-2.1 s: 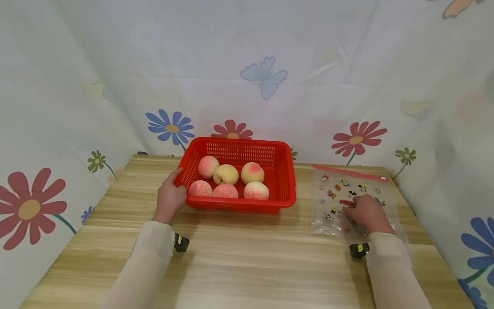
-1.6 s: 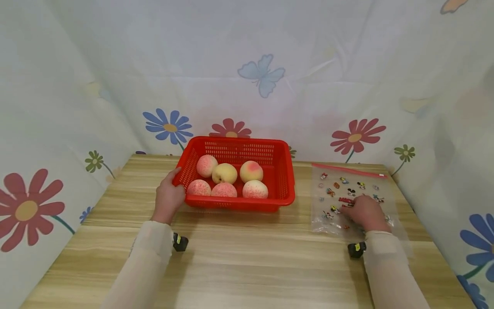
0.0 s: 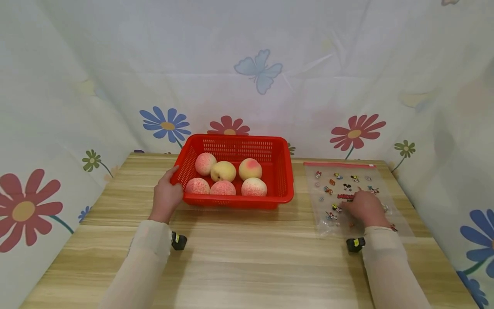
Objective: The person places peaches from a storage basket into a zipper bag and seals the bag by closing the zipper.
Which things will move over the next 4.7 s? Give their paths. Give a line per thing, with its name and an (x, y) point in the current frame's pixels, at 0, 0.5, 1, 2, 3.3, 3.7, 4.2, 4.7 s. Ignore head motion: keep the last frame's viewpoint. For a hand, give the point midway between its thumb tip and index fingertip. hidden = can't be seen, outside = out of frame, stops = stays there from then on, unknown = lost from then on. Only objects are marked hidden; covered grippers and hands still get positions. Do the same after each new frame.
right hand: (339, 207) (339, 207) (339, 205) (340, 209) (342, 211) (342, 210) (346, 208) (350, 199)

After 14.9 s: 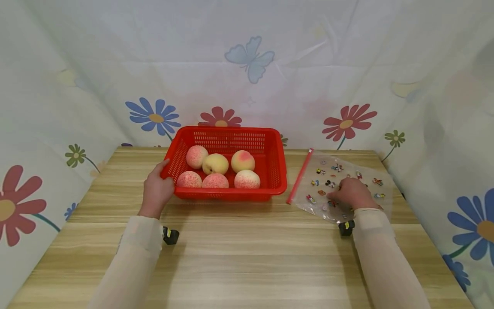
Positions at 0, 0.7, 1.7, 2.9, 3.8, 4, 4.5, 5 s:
right hand: (326, 197) (325, 194) (320, 194) (321, 195) (324, 195) (324, 195) (322, 186) (310, 180)

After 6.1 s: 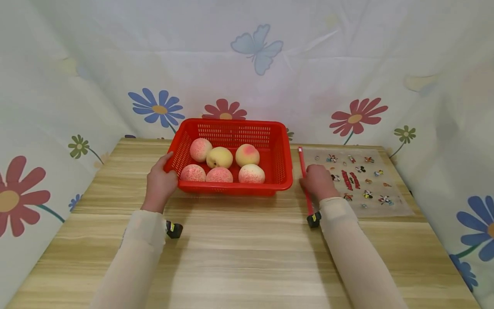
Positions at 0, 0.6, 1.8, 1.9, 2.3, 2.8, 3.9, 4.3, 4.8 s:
left hand: (169, 161) (169, 161) (184, 157) (190, 156) (215, 158) (241, 160) (286, 165) (297, 168) (306, 167)
right hand: (298, 179) (300, 178) (306, 170) (307, 169) (309, 167) (309, 167) stops

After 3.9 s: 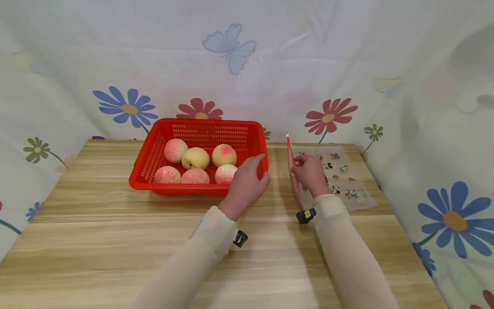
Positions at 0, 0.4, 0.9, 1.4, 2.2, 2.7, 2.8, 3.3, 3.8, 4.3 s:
clear cartoon-print zipper bag with red zip: (326, 175) (325, 175) (323, 174) (322, 173) (326, 175) (325, 177) (326, 177) (330, 171) (336, 170) (335, 163)
left hand: (262, 165) (272, 167) (282, 166) (287, 164) (288, 163) (286, 172) (285, 175) (286, 177) (290, 174) (291, 159)
right hand: (288, 163) (287, 164) (288, 164) (291, 165) (289, 169) (305, 164) (309, 162) (339, 148) (334, 149) (336, 143)

